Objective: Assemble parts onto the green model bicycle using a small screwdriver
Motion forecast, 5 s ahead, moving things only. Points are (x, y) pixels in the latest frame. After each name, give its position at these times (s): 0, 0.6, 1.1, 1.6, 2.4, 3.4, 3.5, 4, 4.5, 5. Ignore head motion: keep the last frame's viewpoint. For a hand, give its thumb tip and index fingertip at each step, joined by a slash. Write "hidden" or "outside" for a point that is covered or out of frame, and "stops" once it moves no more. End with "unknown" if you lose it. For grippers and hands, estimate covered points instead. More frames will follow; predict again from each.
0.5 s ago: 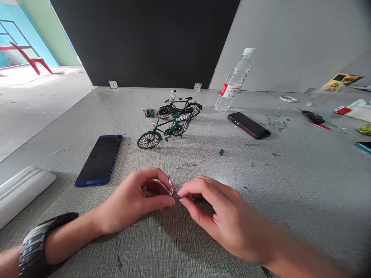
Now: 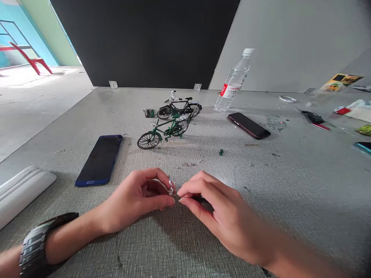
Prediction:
silver miniature handlebar: (172, 189) (170, 187) (169, 188) (167, 199) (164, 187) (165, 189) (165, 189) (165, 190) (166, 190) (169, 190)
small black screwdriver: (197, 198) (197, 197) (196, 196) (197, 201) (189, 189) (192, 187) (192, 187) (191, 189) (192, 192) (194, 193)
left hand: (177, 202)/(171, 192) (176, 200)/(172, 193) (176, 199)/(174, 196) (177, 214)/(180, 211) (174, 196)/(170, 192) (170, 194)/(168, 192) (170, 194)/(168, 192) (170, 195)/(168, 191) (171, 197)/(167, 192) (176, 195)/(170, 193)
right hand: (189, 199)/(181, 200) (192, 197)/(182, 198) (189, 198)/(183, 200) (193, 207)/(182, 203) (192, 190)/(195, 188) (198, 188)/(200, 189) (197, 187)/(200, 188) (197, 188)/(199, 188) (194, 187)/(199, 189) (189, 198)/(184, 188)

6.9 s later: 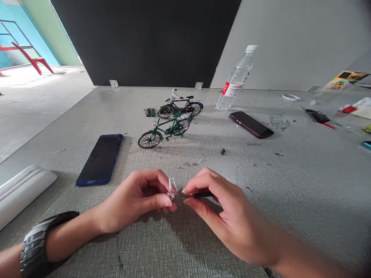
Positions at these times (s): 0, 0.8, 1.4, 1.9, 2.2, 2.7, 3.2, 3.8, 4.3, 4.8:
silver miniature handlebar: (172, 193) (173, 196) (174, 194) (175, 196) (175, 197) (176, 198) (177, 199) (179, 200) (179, 202) (179, 204)
small black screwdriver: (199, 195) (202, 197) (200, 202) (201, 201) (201, 201) (201, 203) (201, 205) (201, 210) (201, 212) (200, 214)
left hand: (179, 199)/(171, 197) (179, 207)/(172, 201) (181, 202)/(174, 201) (182, 208)/(172, 205) (182, 208)/(173, 204) (180, 207)/(176, 204) (180, 207)/(177, 204) (180, 210)/(176, 208) (181, 211)/(176, 210) (179, 213)/(177, 212)
right hand: (192, 199)/(187, 200) (189, 198)/(190, 201) (187, 203)/(183, 203) (184, 203)/(186, 208) (183, 203)/(185, 208) (182, 204)/(185, 208) (183, 204)/(185, 208) (184, 209)/(185, 212) (181, 210)/(184, 213) (182, 213)/(185, 216)

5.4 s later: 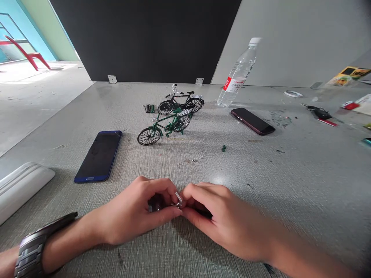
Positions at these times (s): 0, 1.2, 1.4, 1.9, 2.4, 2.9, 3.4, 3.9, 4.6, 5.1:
silver miniature handlebar: (179, 202) (179, 202) (179, 202) (179, 202) (179, 202) (180, 203) (179, 203) (179, 203) (179, 194) (177, 189)
small black screwdriver: (201, 211) (201, 211) (201, 211) (201, 211) (201, 211) (202, 211) (201, 211) (201, 210) (203, 202) (203, 199)
left hand: (179, 210)/(178, 209) (180, 210)/(179, 209) (180, 211)/(178, 209) (180, 210)/(178, 208) (179, 210)/(177, 209) (180, 211)/(178, 209) (180, 211)/(177, 209) (181, 211)/(178, 209) (178, 201)/(176, 201) (175, 191)/(173, 197)
right hand: (183, 209)/(188, 213) (183, 208)/(185, 213) (184, 209)/(186, 214) (183, 209)/(185, 214) (184, 210)/(186, 213) (184, 211)/(186, 214) (184, 211)/(187, 215) (184, 210)/(185, 213) (186, 198)/(180, 193) (184, 197)/(180, 193)

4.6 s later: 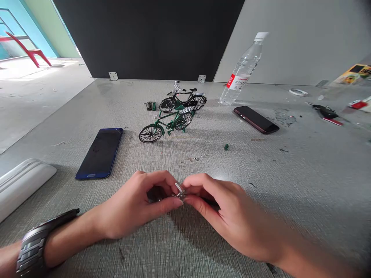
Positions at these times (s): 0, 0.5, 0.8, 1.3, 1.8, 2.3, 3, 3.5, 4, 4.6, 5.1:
silver miniature handlebar: (181, 193) (179, 188) (179, 188) (181, 192) (175, 191) (179, 186) (178, 190) (180, 193) (166, 167) (135, 144) (148, 150)
small black screwdriver: (206, 202) (206, 198) (205, 195) (206, 199) (203, 198) (205, 196) (205, 198) (209, 198) (229, 150) (228, 155) (228, 155)
left hand: (181, 200)/(178, 200) (177, 190)/(175, 195) (178, 191)/(177, 191) (179, 196)/(181, 200) (179, 199)/(176, 202) (180, 194)/(186, 199) (181, 198)/(176, 208) (179, 198)/(190, 204) (171, 174)/(177, 166) (143, 148)/(148, 147) (154, 156)/(160, 153)
right hand: (189, 197)/(182, 192) (187, 196)/(183, 192) (189, 194)/(185, 191) (186, 200)/(186, 196) (187, 199)/(183, 196) (188, 195)/(187, 191) (188, 197)/(185, 194) (183, 190)/(191, 191) (221, 146)/(215, 147) (276, 116)/(261, 112) (234, 145)/(224, 141)

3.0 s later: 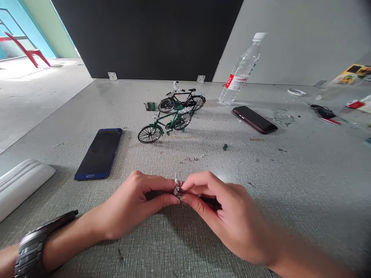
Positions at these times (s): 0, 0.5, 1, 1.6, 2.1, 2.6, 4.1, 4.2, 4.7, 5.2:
silver miniature handlebar: (177, 189) (179, 192) (165, 167) (134, 144) (147, 150) (165, 160) (180, 179) (180, 179) (179, 187) (180, 191)
small black screwdriver: (204, 197) (207, 197) (226, 150) (222, 156) stops
tiny green handlebar grip: (224, 148) (224, 148) (224, 148) (224, 148) (224, 148) hidden (191, 181) (190, 181) (193, 193) (192, 195)
left hand: (180, 198)/(175, 208) (178, 198)/(189, 204) (170, 174)/(176, 166) (142, 148)/(147, 147) (153, 156)/(159, 152) (161, 164)/(171, 163) (171, 181)/(179, 188) (171, 180)/(178, 189) (172, 187)/(179, 202) (175, 191)/(182, 205)
right hand: (186, 197)/(184, 194) (182, 190)/(190, 191) (220, 146)/(214, 147) (274, 116)/(260, 112) (233, 144)/(223, 141) (228, 144)/(217, 146) (194, 184)/(187, 180) (193, 185)/(187, 180) (191, 197)/(180, 184) (196, 194)/(184, 187)

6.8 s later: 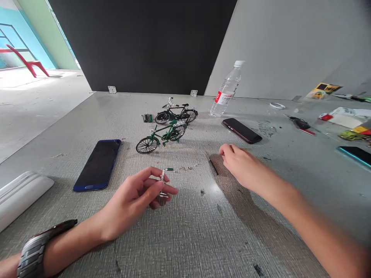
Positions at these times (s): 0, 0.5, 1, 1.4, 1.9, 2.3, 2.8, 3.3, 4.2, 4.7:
silver miniature handlebar: (163, 179) (164, 183) (165, 186) (166, 187) (169, 198) (167, 189) (166, 189) (166, 187) (167, 197) (166, 194)
tiny green handlebar grip: (170, 169) (168, 172) (169, 174) (168, 175) (169, 184) (167, 175) (167, 175) (168, 173) (169, 184) (168, 182)
tiny green handlebar grip: hidden hidden hidden (181, 197) (182, 208) (182, 198) (180, 197) (179, 197) (178, 209) (177, 205)
left hand: (164, 181)/(166, 183) (165, 184)/(167, 185) (168, 189)/(167, 189) (168, 191)/(169, 191) (170, 197)/(170, 199) (168, 190)/(167, 192) (168, 191)/(167, 193) (168, 189)/(166, 191) (168, 196)/(170, 198) (166, 192)/(167, 195)
right hand: (225, 156)/(219, 157) (183, 197)/(179, 197) (182, 200)/(179, 201) (184, 200)/(180, 201) (179, 210)/(182, 211) (184, 202)/(184, 201) (186, 198)/(183, 201) (183, 199)/(179, 201) (178, 216)/(175, 199) (176, 208)/(170, 192)

